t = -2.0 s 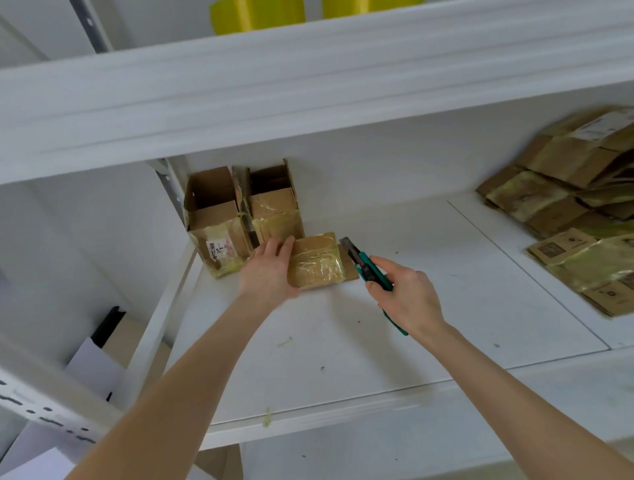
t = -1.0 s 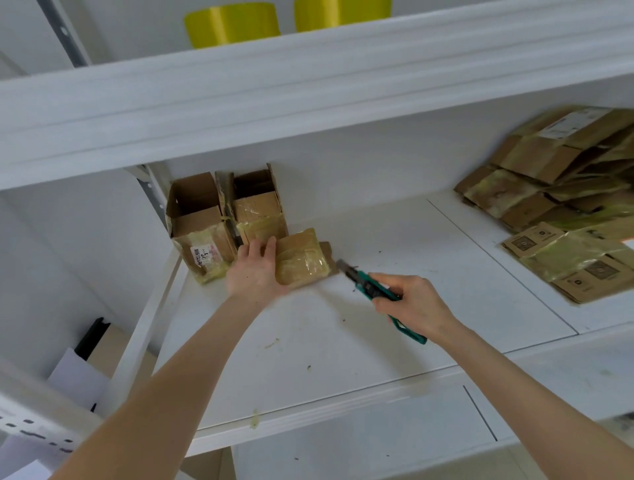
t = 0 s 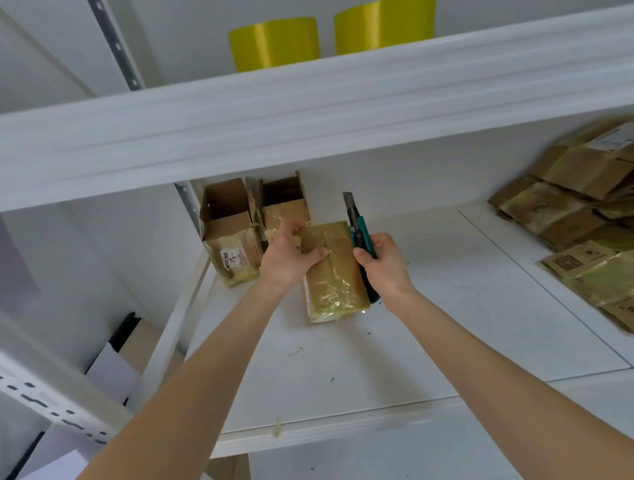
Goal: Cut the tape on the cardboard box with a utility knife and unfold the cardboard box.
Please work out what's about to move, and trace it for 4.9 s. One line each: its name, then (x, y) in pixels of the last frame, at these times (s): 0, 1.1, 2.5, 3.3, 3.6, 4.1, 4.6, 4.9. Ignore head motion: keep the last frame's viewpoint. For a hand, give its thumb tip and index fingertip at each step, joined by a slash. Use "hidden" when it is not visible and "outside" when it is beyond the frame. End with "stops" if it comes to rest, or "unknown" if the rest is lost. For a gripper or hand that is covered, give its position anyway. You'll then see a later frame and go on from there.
green and black utility knife: (362, 242) (370, 245) (397, 288) (399, 288) (383, 255) (375, 282) (369, 294) (363, 270)
small taped cardboard box: (333, 272) (340, 266) (365, 266) (353, 263) (326, 270) (316, 288) (308, 295) (307, 275)
left hand: (326, 247)/(302, 223) (320, 229)/(310, 218) (362, 227)/(350, 222) (332, 228)/(319, 221) (293, 261)/(277, 239) (333, 317)/(326, 249) (290, 293)/(257, 276) (307, 305)/(282, 242)
right hand: (357, 245)/(363, 239) (366, 237)/(362, 242) (406, 296)/(396, 271) (392, 294)/(391, 285) (376, 257)/(375, 246) (369, 284)/(364, 277) (366, 293)/(359, 289) (360, 264)/(352, 265)

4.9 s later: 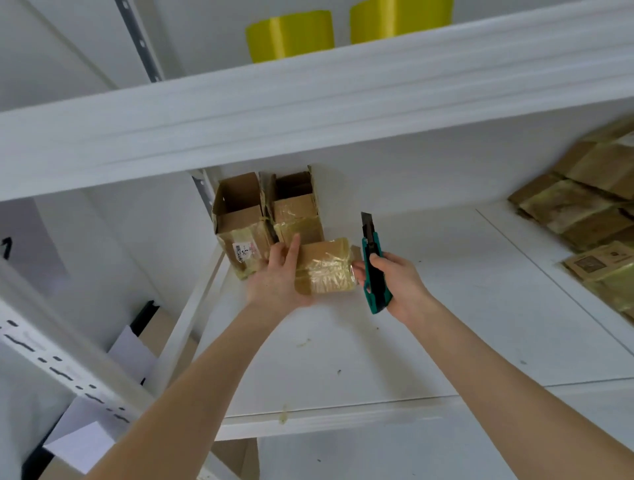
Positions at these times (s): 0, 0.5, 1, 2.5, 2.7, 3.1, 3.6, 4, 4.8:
green and black utility knife: (372, 264) (395, 298) (392, 294) (442, 296) (442, 296) (442, 296) (442, 296) (442, 296) (436, 291)
small taped cardboard box: (317, 268) (329, 268) (331, 268) (363, 282) (360, 280) (347, 281) (360, 285) (352, 277) (341, 265)
left hand: (317, 298)/(294, 235) (322, 292)/(316, 237) (319, 290)/(316, 235) (374, 284)/(360, 242) (364, 281)/(351, 239) (343, 255)/(333, 238) (357, 249)/(348, 269) (336, 243)/(331, 256) (312, 233)/(310, 247)
right hand: (370, 258)/(362, 259) (394, 296)/(386, 280) (389, 293)/(377, 274) (369, 289)/(369, 303) (366, 290)/(366, 299) (360, 280)/(359, 294) (363, 265)/(375, 281) (376, 294)/(372, 282) (442, 299)/(449, 297)

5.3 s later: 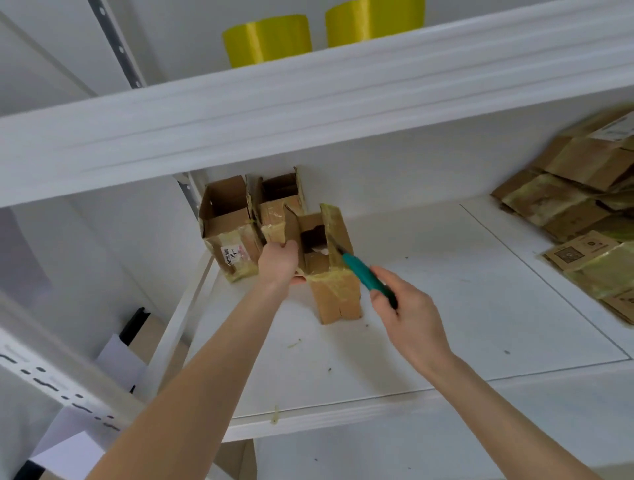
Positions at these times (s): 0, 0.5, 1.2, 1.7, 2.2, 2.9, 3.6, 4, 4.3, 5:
green and black utility knife: (369, 278) (365, 293) (408, 270) hidden hidden hidden hidden (411, 294) stops
small taped cardboard box: (322, 259) (326, 262) (306, 259) (344, 257) (353, 262) (328, 275) (338, 288) (329, 329) stops
left hand: (290, 246)/(297, 251) (287, 246)/(296, 256) (268, 243)/(278, 253) (325, 249)/(319, 266) (317, 251)/(313, 270) (319, 280)/(279, 261) (287, 277)/(260, 261) (296, 314)/(265, 292) (323, 321)/(317, 296) (325, 325)/(312, 299)
right hand: (374, 289)/(367, 264) (374, 302)/(372, 273) (412, 282)/(412, 260) (339, 263)/(362, 267) (370, 273)/(405, 237) (367, 255)/(361, 264) (370, 288)/(371, 273) (345, 328)/(367, 290) (332, 316)/(331, 290) (328, 313)/(331, 294)

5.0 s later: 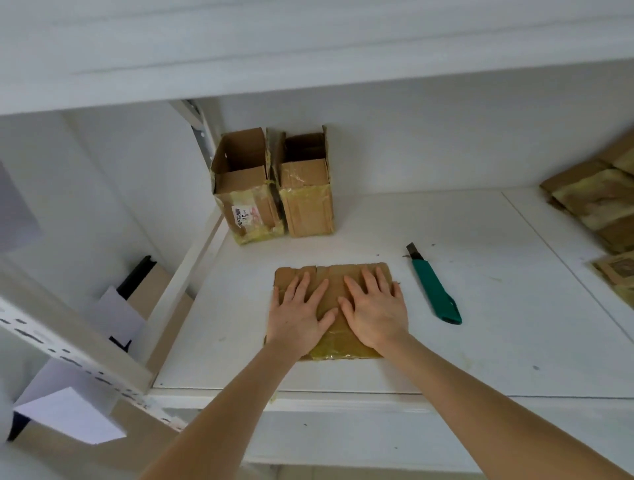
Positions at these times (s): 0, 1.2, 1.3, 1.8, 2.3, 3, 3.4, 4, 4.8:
green and black utility knife: (434, 286) (434, 286) (434, 286) (434, 286) (434, 286) (433, 281) (433, 278) (452, 293) (452, 293)
small taped cardboard box: (335, 312) (624, 223) outside outside outside stops
larger taped cardboard box with white label: (304, 184) (304, 184) (304, 184) (304, 184) (304, 184) (306, 199) (327, 196) (325, 250) (326, 251)
left hand: (335, 306)/(324, 276) (542, 234)/(511, 232) (590, 232)/(556, 232) outside (491, 240)/(477, 204) (325, 193)/(308, 139) (331, 183)/(340, 179) (260, 274)/(243, 243) (298, 267)/(255, 216)
right hand: (341, 294)/(346, 273) outside outside outside (513, 223)/(515, 204) (402, 266)/(411, 242) (429, 286)/(444, 284) (380, 275)/(409, 250) (369, 247)/(381, 234)

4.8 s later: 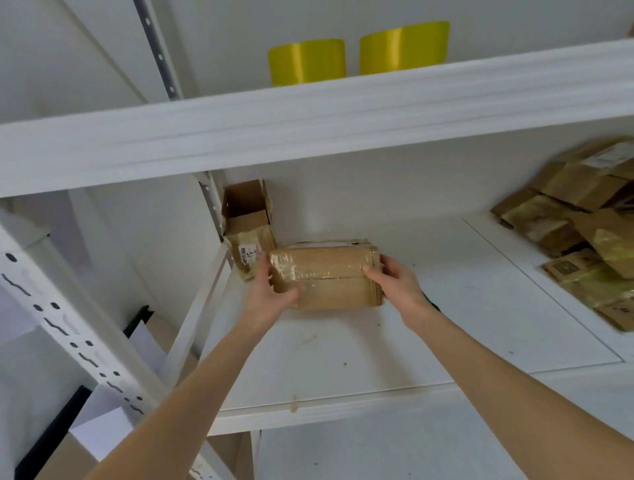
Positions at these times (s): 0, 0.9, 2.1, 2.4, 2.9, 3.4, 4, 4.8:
green and black utility knife: (429, 302) (416, 291) (401, 300) (420, 311) (385, 239) (382, 226) (398, 240) (380, 257)
larger taped cardboard box with white label: (325, 276) (318, 260) (308, 265) (305, 256) (333, 252) (344, 259) (358, 262) (353, 260)
left hand: (307, 286)/(266, 249) (326, 289)/(318, 221) (313, 299)/(309, 235) (319, 287)/(310, 222) (329, 242)/(308, 221) (335, 223)/(311, 205) (351, 220)/(343, 204) (349, 217)/(341, 203)
right hand: (363, 265)/(371, 255) (417, 304)/(427, 300) (392, 305)/(388, 276) (409, 312)/(403, 298) (377, 236)/(378, 240) (375, 225)/(379, 228) (398, 254)/(393, 222) (380, 267)/(374, 240)

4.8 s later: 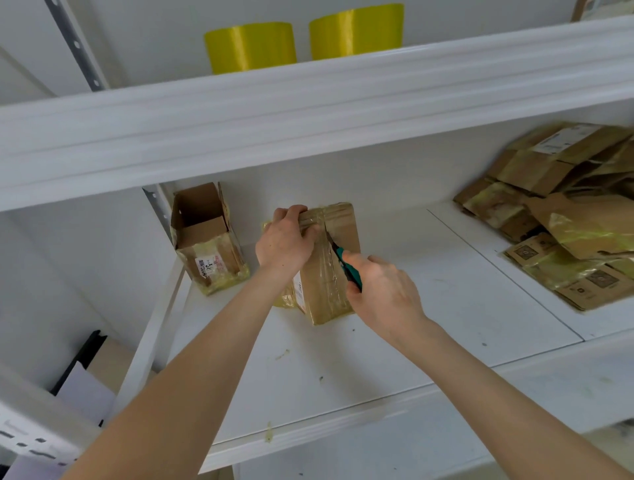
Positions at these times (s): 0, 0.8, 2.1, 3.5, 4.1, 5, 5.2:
green and black utility knife: (349, 267) (388, 313) (369, 285) (371, 298) (366, 287) (370, 290) (370, 290)
larger taped cardboard box with white label: (322, 263) (314, 254) (277, 269) (277, 272) (283, 269) (290, 269) (290, 273)
left hand: (314, 220)/(303, 205) (300, 211)/(282, 200) (297, 299)/(278, 225) (291, 297)/(272, 224) (289, 272)/(259, 230) (269, 267)/(254, 227) (269, 256)/(258, 241)
right hand: (350, 274)/(341, 244) (385, 311)/(381, 304) (366, 276)/(359, 263) (360, 294)/(348, 271) (365, 294)/(368, 281) (297, 269)/(308, 269) (302, 268)/(315, 272)

